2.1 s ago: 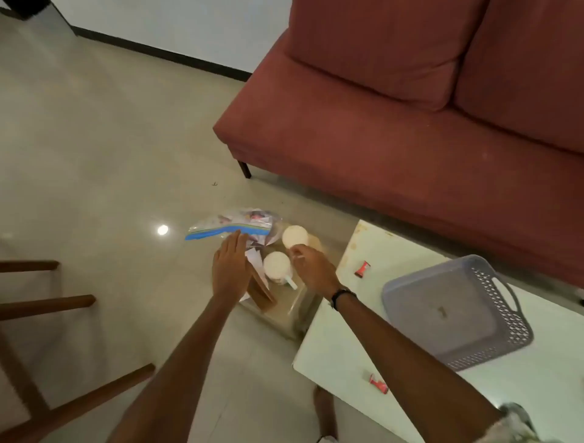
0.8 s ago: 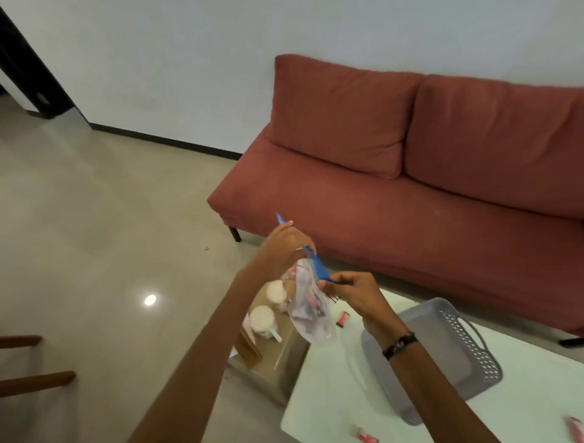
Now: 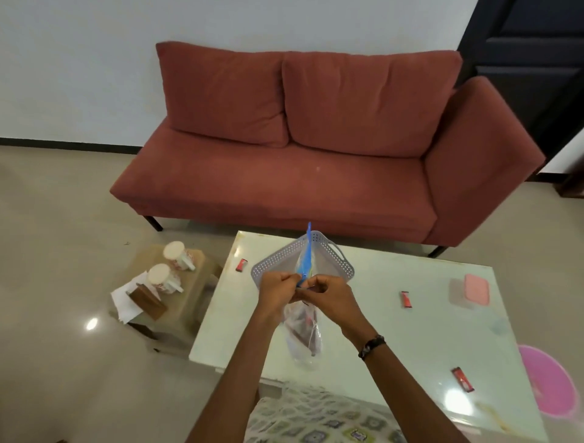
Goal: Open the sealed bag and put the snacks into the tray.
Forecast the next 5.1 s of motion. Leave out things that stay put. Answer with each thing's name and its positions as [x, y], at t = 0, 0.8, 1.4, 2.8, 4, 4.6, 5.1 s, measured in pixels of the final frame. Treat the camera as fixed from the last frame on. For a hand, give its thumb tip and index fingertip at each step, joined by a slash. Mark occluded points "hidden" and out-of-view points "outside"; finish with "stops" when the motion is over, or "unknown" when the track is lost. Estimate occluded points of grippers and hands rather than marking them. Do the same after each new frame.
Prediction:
clear zip bag with blue seal: [304, 311] [327, 339] [318, 340] [325, 351] [321, 351] [320, 338] [324, 343]
left hand: [299, 276]/[305, 281] [331, 308]/[326, 309] [323, 314]/[324, 309] [323, 320]/[325, 336] [321, 317]/[316, 332] [317, 306]/[312, 312] [307, 303]/[300, 298]
right hand: [293, 289]/[298, 290] [335, 300]/[330, 304] [333, 300]/[326, 299] [326, 323]/[323, 337] [323, 305]/[326, 306] [333, 302]/[337, 296] [347, 309]/[347, 306]

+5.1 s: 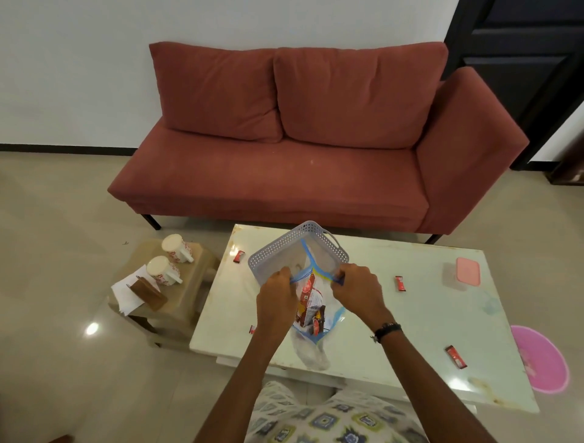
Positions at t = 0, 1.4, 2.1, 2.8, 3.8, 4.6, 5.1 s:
clear zip bag with blue seal: [315, 311] [327, 310] [300, 275] [278, 229] [289, 248] [291, 258] [292, 246]
red bhujia snack packet: [306, 294] [301, 288] [309, 233] [309, 203] [312, 228] stops
salted peanuts packet: [317, 318] [310, 324] [289, 275] [276, 244] [285, 262] [286, 259] [320, 199]
left hand: [298, 276]/[292, 273] [290, 268]/[290, 271] [268, 235]/[269, 245] [246, 211]/[250, 216] [263, 234]/[265, 237] [266, 244]/[266, 246] [268, 236]/[268, 236]
right hand: [337, 281]/[337, 279] [305, 284]/[312, 284] [322, 217]/[327, 221] [322, 195]/[321, 196] [304, 225]/[301, 227] [296, 251]/[296, 252] [329, 187]/[333, 187]

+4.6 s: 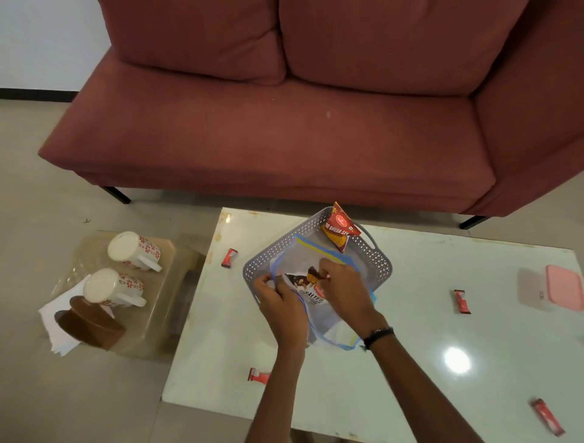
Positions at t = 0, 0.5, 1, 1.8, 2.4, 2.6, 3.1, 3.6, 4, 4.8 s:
clear zip bag with blue seal: [319, 297] [319, 272] [320, 271] [322, 282] [318, 302] [321, 306] [316, 279] [313, 282] [313, 284] [345, 260]
salted peanuts packet: [306, 286] [378, 195] [364, 253] [371, 252] stops
yellow snack packet with purple clip: hidden hidden hidden hidden hidden [310, 284] [327, 227] [342, 241] [339, 253] [343, 254]
left hand: [274, 272]/[273, 272] [277, 254]/[276, 253] [291, 254]/[281, 253] [283, 274]/[279, 269] [271, 288]/[269, 283] [272, 284]/[269, 279] [275, 257]/[265, 256] [277, 268]/[272, 265] [280, 266]/[272, 262] [321, 246]/[300, 247]
right hand: [324, 278]/[326, 283] [404, 173]/[415, 175] [372, 238]/[373, 232] [301, 270]/[296, 269] [294, 286]/[293, 284] [297, 278]/[296, 278] [348, 219]/[342, 209] [345, 229]/[354, 241] [354, 246]/[350, 239] [393, 281]/[393, 260]

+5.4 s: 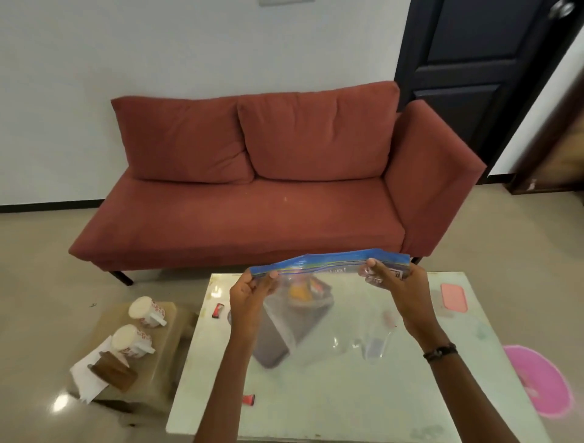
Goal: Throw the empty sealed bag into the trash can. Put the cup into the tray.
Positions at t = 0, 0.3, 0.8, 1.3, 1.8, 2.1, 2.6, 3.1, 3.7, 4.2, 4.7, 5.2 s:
clear zip bag with blue seal: [328, 301] [399, 323] [482, 305] outside outside [541, 361] [512, 372] [525, 370] [525, 370] hidden hidden hidden
left hand: [275, 273]/[274, 268] [335, 276]/[338, 278] [434, 300]/[441, 294] [550, 322]/[515, 306] [560, 359]/[534, 330] [550, 391]/[545, 369] [519, 393]/[517, 378] [544, 364]/[537, 351] [456, 310]/[450, 300] [312, 330]/[308, 322] [230, 352]/[232, 347] [150, 350]/[143, 351]
right hand: [370, 260]/[366, 259] [450, 309]/[441, 301] [539, 304]/[524, 291] outside outside [568, 379]/[553, 363] [530, 396]/[522, 381] [548, 363]/[543, 362] [473, 301]/[463, 300] [344, 310]/[339, 313] [254, 312]/[253, 319] [169, 321]/[166, 323]

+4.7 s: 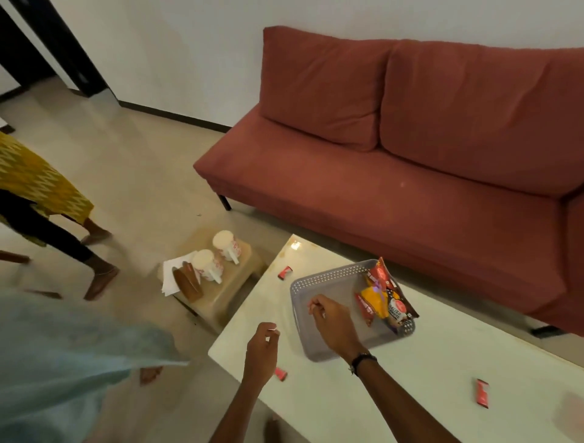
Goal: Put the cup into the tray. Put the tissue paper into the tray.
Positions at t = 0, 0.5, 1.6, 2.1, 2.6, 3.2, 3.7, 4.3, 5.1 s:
white floral mug: [206, 264] [206, 264] [247, 274] [321, 291] [337, 291] [345, 291] stops
white floral mug: [226, 245] [226, 245] [275, 262] [350, 309] [345, 321] [353, 320] [358, 319] stops
brown wooden tissue holder: [187, 281] [187, 281] [187, 281] [187, 281] [187, 281] [187, 281] [187, 281] [185, 277] [305, 298]
left hand: [275, 333]/[279, 329] [215, 282]/[211, 278] [251, 288]/[252, 290] [321, 307]/[322, 310] [323, 299]/[328, 301] [322, 294]/[327, 291] [231, 282]/[236, 279] [177, 281]/[176, 273] [300, 303]/[295, 287]
right hand: [314, 306]/[310, 314] [238, 264]/[236, 264] [272, 277]/[269, 286] [345, 330]/[344, 329] [325, 324]/[324, 326] [327, 317]/[326, 319] [253, 287]/[250, 284] [188, 276]/[192, 277] [308, 312]/[309, 308]

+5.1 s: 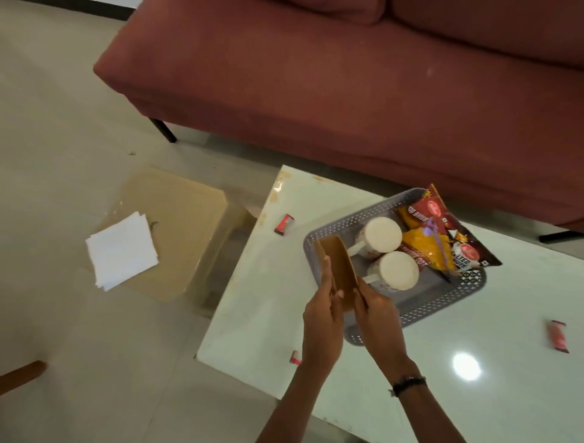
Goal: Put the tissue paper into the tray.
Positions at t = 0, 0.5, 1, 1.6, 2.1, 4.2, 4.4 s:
brown wooden tissue holder: [338, 268] [339, 283] [333, 270] stops
white tissue papers: [122, 250] [122, 250] [122, 250] [153, 225] [152, 229] [393, 293] [391, 300]
left hand: [346, 287]/[328, 258] [340, 293]/[331, 269] [232, 256]/[215, 233] [157, 251]/[121, 238] [127, 249]/[114, 239] unknown
right hand: [352, 291]/[349, 283] [357, 295]/[352, 291] [265, 255]/[262, 230] [178, 208]/[183, 196] [177, 213]/[194, 187] [427, 293]/[438, 285] [421, 308]/[415, 294]

